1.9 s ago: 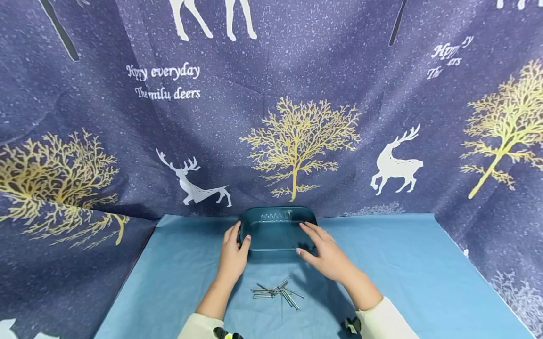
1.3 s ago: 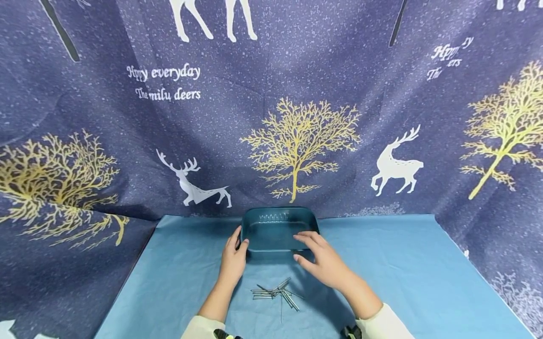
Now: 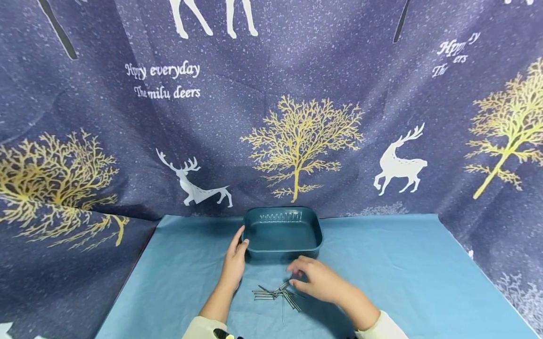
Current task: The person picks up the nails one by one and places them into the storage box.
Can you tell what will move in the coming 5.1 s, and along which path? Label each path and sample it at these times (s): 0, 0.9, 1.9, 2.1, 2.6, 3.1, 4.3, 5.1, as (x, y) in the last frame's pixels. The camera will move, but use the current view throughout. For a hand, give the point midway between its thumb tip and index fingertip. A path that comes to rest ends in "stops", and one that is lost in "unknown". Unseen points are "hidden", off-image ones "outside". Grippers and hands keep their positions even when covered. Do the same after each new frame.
metal nail: hidden (288, 296) (288, 295) (288, 294) (288, 293) (286, 281) (302, 238) (304, 228)
right hand: (288, 280) (289, 297) (290, 299) (290, 300) (291, 299) (289, 282) (299, 239) (306, 226)

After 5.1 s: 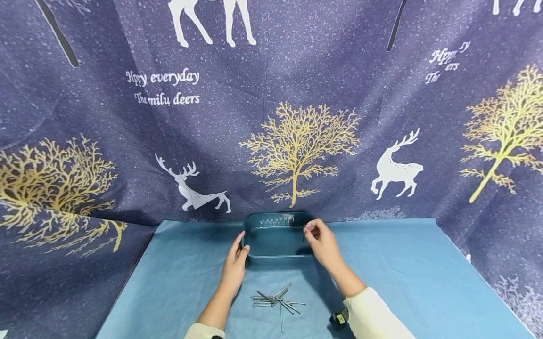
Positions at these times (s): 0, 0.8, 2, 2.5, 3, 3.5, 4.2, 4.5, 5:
metal nail: (303, 233) (292, 249) hidden hidden hidden hidden hidden hidden hidden
right hand: (304, 230) (304, 226) (298, 240) (292, 252) (286, 267) (287, 286) (285, 293) stops

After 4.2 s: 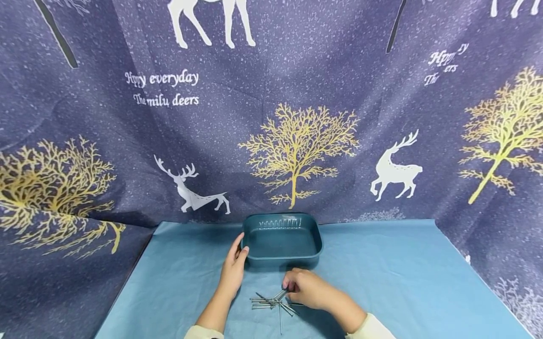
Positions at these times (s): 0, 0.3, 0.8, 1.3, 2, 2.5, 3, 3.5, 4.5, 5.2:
metal nail: (282, 295) (282, 295) (281, 295) (281, 293) (284, 281) (285, 275) (289, 266) (293, 257) (299, 244) (289, 253)
right hand: (285, 295) (286, 293) (287, 295) (288, 295) (285, 284) (284, 279) (288, 268) (292, 258) (297, 245) (294, 239)

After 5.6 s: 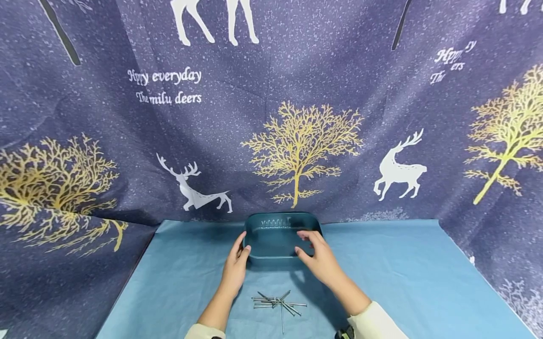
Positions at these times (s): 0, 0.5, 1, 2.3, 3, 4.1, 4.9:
right hand: (295, 243) (293, 249) (288, 256) (284, 291) (286, 297) (288, 301) (290, 295)

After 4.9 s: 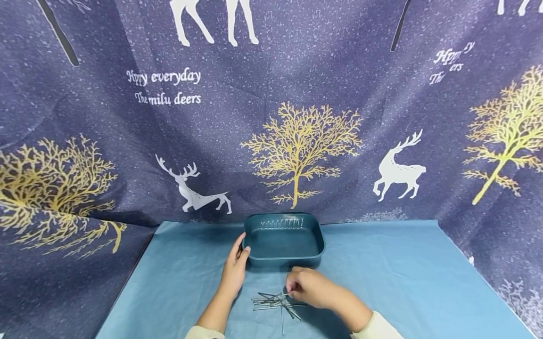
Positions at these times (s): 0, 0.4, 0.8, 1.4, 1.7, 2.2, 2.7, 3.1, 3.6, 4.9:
metal nail: (282, 296) (283, 290) (284, 277) (285, 259) (288, 251) (291, 244) (294, 236) (295, 235) (286, 253) (286, 253)
right hand: (290, 296) (289, 291) (288, 281) (290, 266) (292, 259) (296, 253) (297, 245) (298, 244) (296, 238) (293, 246)

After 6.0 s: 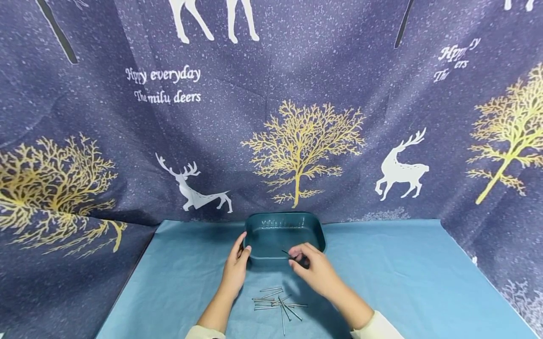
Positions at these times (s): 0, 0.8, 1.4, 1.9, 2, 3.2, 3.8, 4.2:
right hand: (288, 260) (283, 276) (282, 283) (283, 287) (283, 287) (285, 297) (287, 300) (288, 301)

